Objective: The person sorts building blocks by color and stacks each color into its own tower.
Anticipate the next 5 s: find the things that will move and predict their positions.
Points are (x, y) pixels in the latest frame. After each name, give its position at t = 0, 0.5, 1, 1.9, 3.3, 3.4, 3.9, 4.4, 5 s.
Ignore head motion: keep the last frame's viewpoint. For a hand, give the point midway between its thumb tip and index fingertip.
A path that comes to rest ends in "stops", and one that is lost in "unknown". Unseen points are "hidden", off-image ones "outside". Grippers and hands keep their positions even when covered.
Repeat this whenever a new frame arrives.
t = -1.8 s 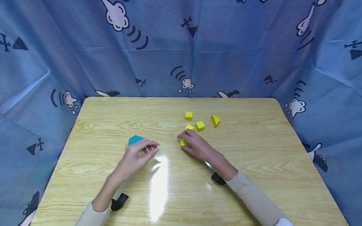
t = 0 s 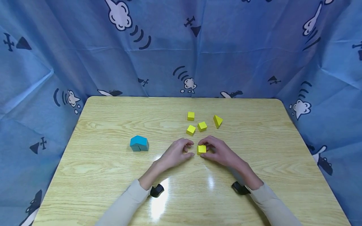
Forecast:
yellow cube: (191, 130) (191, 130) (191, 130) (191, 130) (205, 135) (206, 137) (209, 147) (208, 151) (208, 151)
left hand: (200, 149) (206, 151) stops
right hand: (206, 150) (207, 149) (207, 146) (197, 128) (208, 135) (210, 137) (213, 148) (211, 152) (211, 146)

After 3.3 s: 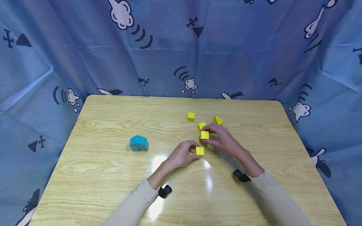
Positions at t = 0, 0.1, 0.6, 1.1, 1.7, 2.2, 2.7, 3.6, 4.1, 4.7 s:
yellow cube: (205, 136) (206, 138) (209, 148) (207, 152) stops
yellow cube: (201, 126) (201, 126) (201, 126) (201, 126) (201, 126) (201, 126) (201, 127) (206, 137) (202, 147) (201, 149)
right hand: (208, 136) (210, 138) (212, 149) (211, 153) (211, 147) (211, 130) (206, 127) (212, 138) (208, 147) (207, 150)

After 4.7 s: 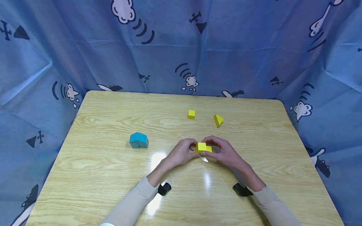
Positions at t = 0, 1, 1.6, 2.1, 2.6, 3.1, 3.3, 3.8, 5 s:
yellow cube: (192, 114) (192, 114) (192, 114) (192, 114) (193, 115) (199, 118) (202, 120) (205, 129) (209, 148)
right hand: (208, 148) (207, 127) (200, 115) (197, 114) (198, 115) (205, 118) (208, 120) (213, 129) (215, 148)

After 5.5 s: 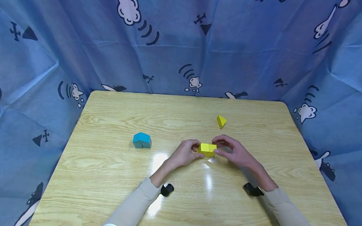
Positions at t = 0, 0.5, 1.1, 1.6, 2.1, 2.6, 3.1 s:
yellow triangular block: (221, 122) (221, 122) (221, 121) (218, 122) (218, 125) (216, 134) (210, 144)
right hand: (220, 145) (227, 128) (229, 119) (224, 122) (226, 125) (224, 134) (218, 144)

